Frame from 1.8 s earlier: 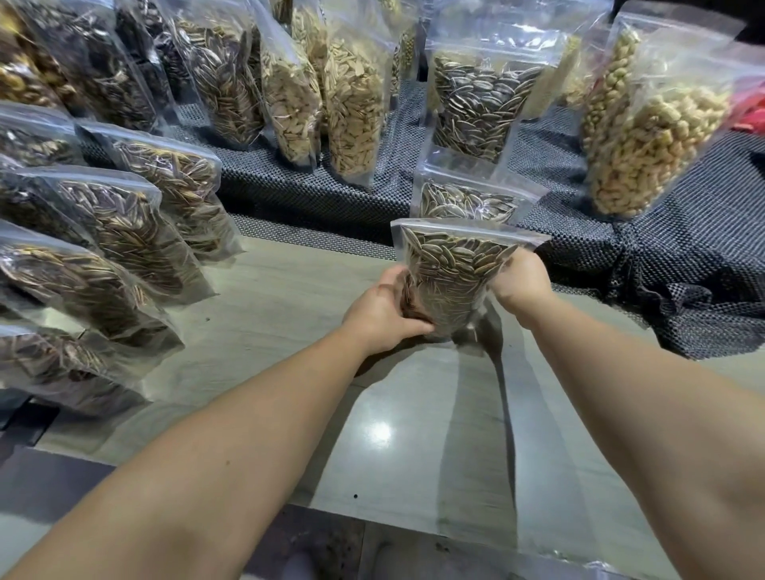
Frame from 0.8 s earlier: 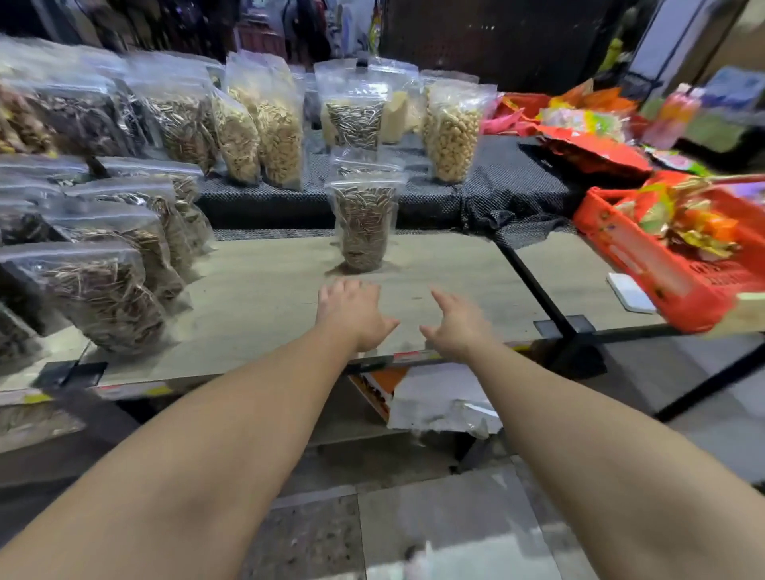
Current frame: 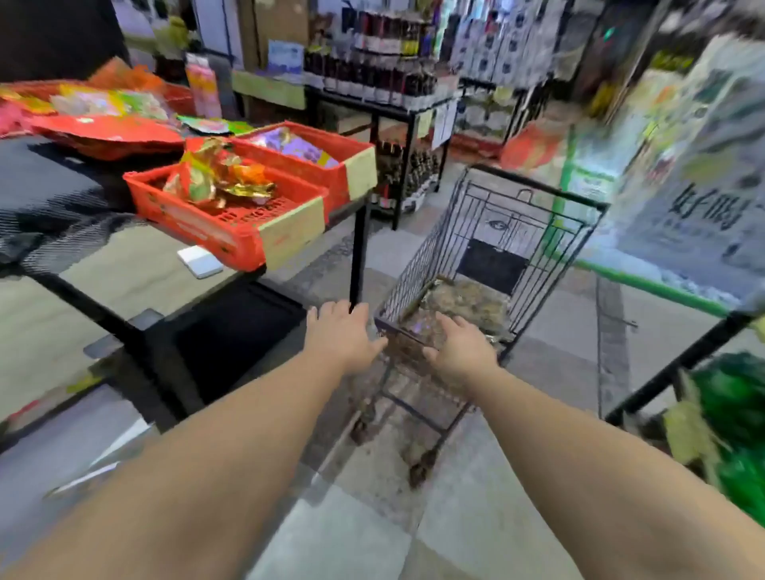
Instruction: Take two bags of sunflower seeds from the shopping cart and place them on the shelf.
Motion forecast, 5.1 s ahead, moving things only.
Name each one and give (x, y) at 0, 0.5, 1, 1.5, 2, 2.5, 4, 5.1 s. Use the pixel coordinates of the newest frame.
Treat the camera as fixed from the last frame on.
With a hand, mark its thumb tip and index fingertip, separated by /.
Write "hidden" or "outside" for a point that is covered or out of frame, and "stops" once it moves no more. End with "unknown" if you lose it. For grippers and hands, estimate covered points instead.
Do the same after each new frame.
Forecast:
clear bag of striped sunflower seeds: hidden (476, 341) (476, 341) (476, 341) (477, 338) (479, 334) (236, 257) outside
clear bag of striped sunflower seeds: hidden (423, 325) (423, 325) (423, 325) (425, 327) (430, 318) (162, 294) outside
left hand: (388, 335)/(364, 307) (440, 307)/(421, 290) (433, 286)/(421, 275) (426, 314)/(408, 309) (430, 327)/(405, 327) (443, 323)/(424, 331) (178, 303)/(140, 306) outside
right hand: (424, 347)/(437, 313) (478, 325)/(492, 304) (470, 313)/(485, 304) (472, 343)/(492, 340) (471, 342)/(495, 355) (468, 344)/(491, 353) (223, 234)/(225, 257) outside

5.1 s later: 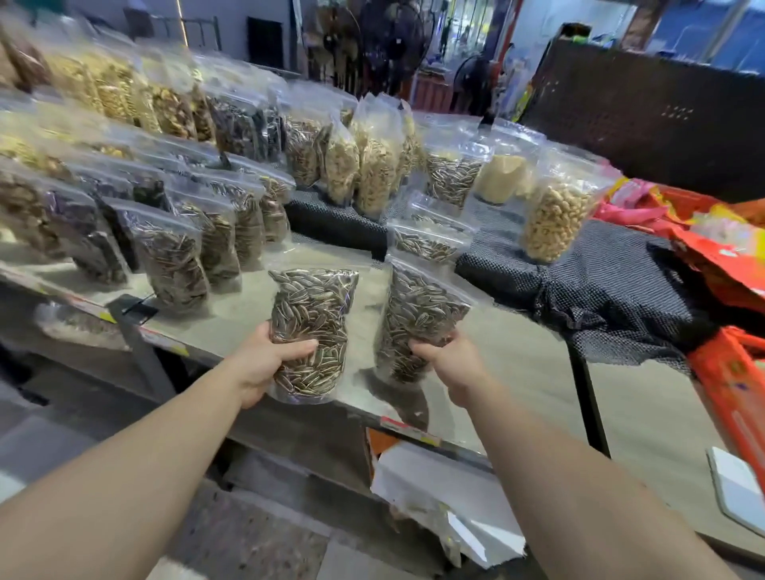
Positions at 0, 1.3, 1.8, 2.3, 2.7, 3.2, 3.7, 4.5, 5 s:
clear bag of striped sunflower seeds: (418, 321) (420, 271) (424, 253) (424, 253) (424, 253) (424, 253) hidden hidden hidden
clear bag of striped sunflower seeds: (311, 325) (340, 305) (407, 300) (412, 302) (411, 306) (410, 303) hidden hidden hidden
left hand: (321, 346)/(308, 327) (346, 326)/(333, 312) (402, 335)/(391, 310) (402, 350)/(393, 316) (384, 347)/(366, 323) (421, 392)/(404, 362) outside outside outside
right hand: (409, 347)/(424, 329) (406, 314)/(423, 294) (408, 349)/(418, 326) (410, 339)/(422, 322) (412, 343)/(432, 317) (466, 417)/(493, 383) outside unknown

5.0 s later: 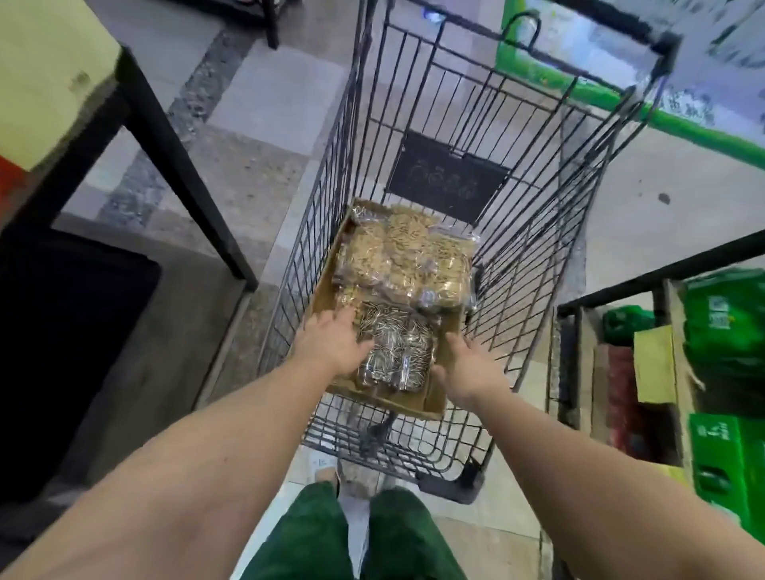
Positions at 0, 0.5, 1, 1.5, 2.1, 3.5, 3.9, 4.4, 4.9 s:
clear bag of striped sunflower seeds: (414, 353) (414, 353) (412, 348) (423, 347) (437, 321) hidden hidden hidden hidden
clear bag of striped sunflower seeds: (381, 343) (381, 343) (373, 341) (365, 333) (336, 299) hidden hidden hidden hidden
left hand: (376, 341)/(350, 310) (384, 339)/(348, 327) (386, 346)/(344, 338) (379, 337)/(359, 346) (352, 353)/(323, 319) unknown
right hand: (431, 368)/(448, 330) (410, 361)/(427, 336) (397, 352)/(430, 362) (400, 355)/(414, 365) (421, 369)/(436, 290) unknown

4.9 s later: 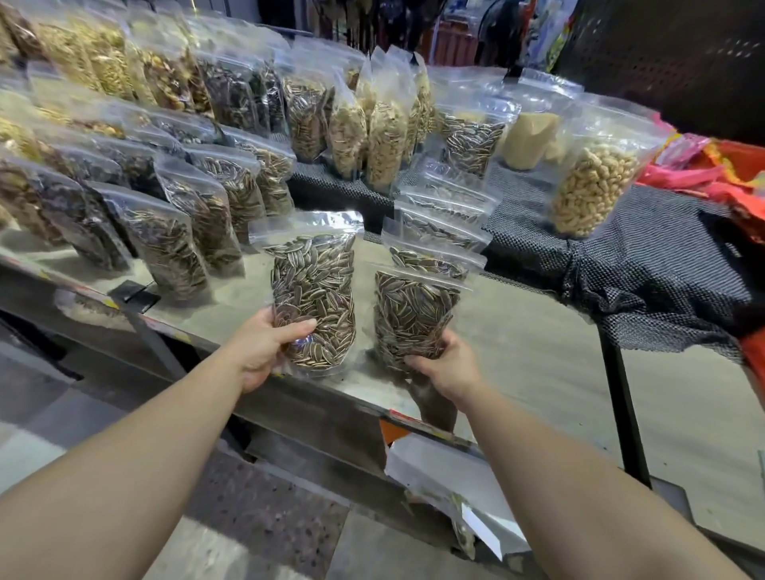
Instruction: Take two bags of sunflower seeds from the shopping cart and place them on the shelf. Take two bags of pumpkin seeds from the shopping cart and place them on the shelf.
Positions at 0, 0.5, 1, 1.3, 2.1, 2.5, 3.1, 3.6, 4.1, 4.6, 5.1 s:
clear bag of striped sunflower seeds: (414, 318) (411, 304) (412, 299) (412, 279) (412, 279) (412, 279) (412, 279) (412, 279) (412, 279) hidden hidden
clear bag of striped sunflower seeds: (313, 297) (310, 293) (305, 302) (334, 325) (401, 334) (399, 331) (400, 331) (396, 336) (396, 336) hidden hidden
left hand: (316, 327)/(310, 309) (313, 323)/(304, 305) (311, 338)/(308, 313) (332, 368)/(342, 340) (383, 374)/(384, 340) (376, 380)/(381, 337) (379, 381)/(372, 328) (375, 383)/(350, 340) (463, 481)/(417, 424) outside unknown
right hand: (404, 363)/(415, 337) (406, 345)/(419, 323) (404, 343)/(431, 321) (420, 351)/(441, 345) (403, 365)/(412, 345) (400, 365)/(414, 348) (402, 368)/(417, 350) (401, 384)/(450, 354) (521, 543)/(580, 492) outside unknown

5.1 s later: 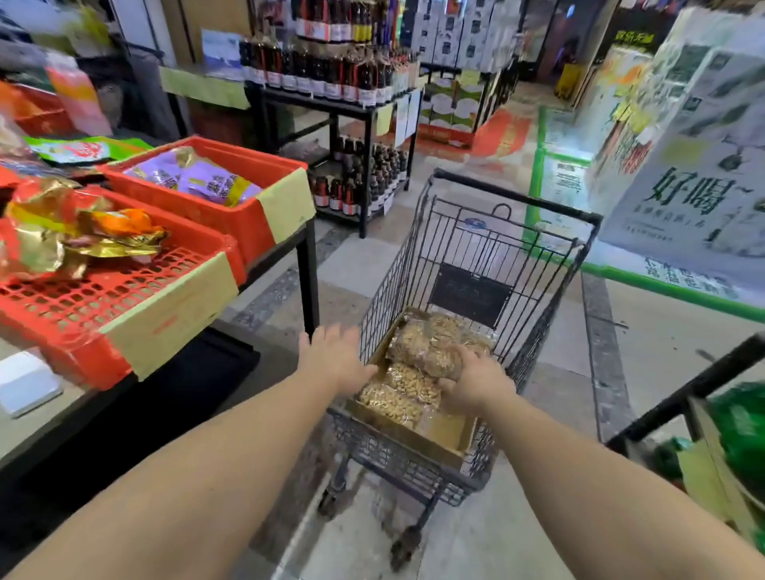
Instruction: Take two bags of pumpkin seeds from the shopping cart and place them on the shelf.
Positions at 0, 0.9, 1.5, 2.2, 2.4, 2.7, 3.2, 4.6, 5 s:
clear bag of pale pumpkin seeds: (473, 349) (473, 349) (473, 349) (473, 350) (470, 349) (469, 349) (481, 311) hidden hidden
clear bag of pale pumpkin seeds: (445, 330) (445, 330) (445, 330) (446, 331) (445, 333) (436, 339) (442, 312) hidden hidden
left hand: (379, 360)/(354, 321) (418, 330)/(397, 312) (440, 318)/(419, 314) (445, 333)/(429, 334) (455, 328)/(433, 334) (447, 339)/(424, 339) (442, 302)/(423, 304) unknown
right hand: (436, 378)/(454, 343) (472, 339)/(486, 321) (479, 343)/(491, 340) (464, 358)/(480, 371) (457, 358)/(474, 365) (456, 357)/(472, 361) (468, 326)/(476, 317) unknown

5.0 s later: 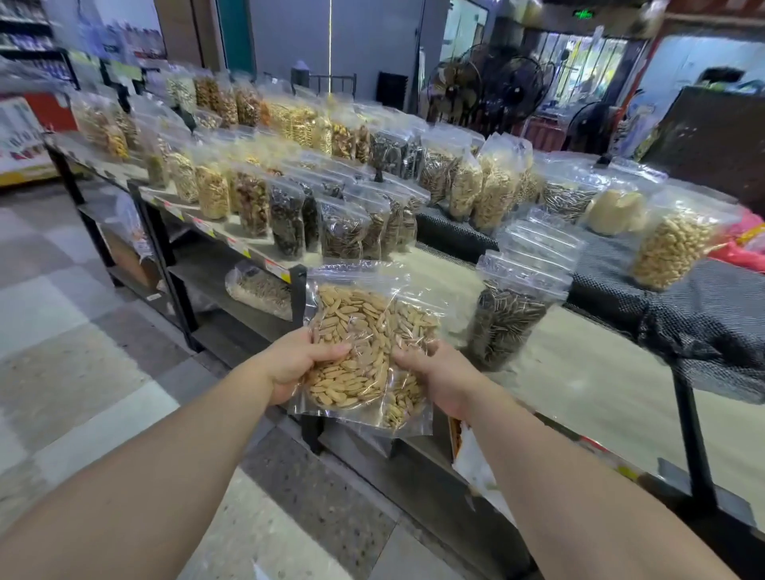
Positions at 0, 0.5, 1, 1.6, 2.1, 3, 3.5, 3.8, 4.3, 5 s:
clear bag of pale pumpkin seeds: (410, 359) (422, 301) (428, 284) (447, 274) (448, 251) (458, 237) (461, 236) (463, 236) (462, 237) (456, 221)
clear bag of pale pumpkin seeds: (348, 343) (372, 285) (354, 268) (378, 278) (384, 264) (382, 264) (382, 261) (384, 262) (386, 264) (408, 259)
left hand: (353, 353)/(353, 347) (371, 300)/(372, 291) (355, 284)/(361, 273) (375, 292)/(384, 283) (383, 278)/(383, 270) (378, 281)/(380, 273) (378, 277)/(380, 270) (380, 279)/(382, 271) (381, 281)/(383, 269) (406, 278)/(404, 267)
right hand: (381, 354)/(402, 346) (413, 294)/(420, 286) (406, 298)/(429, 295) (422, 300)/(448, 293) (430, 279)/(448, 275) (445, 261)/(464, 261) (448, 261)/(468, 260) (448, 264)/(466, 261) (454, 263)/(473, 262) (458, 262)/(438, 263)

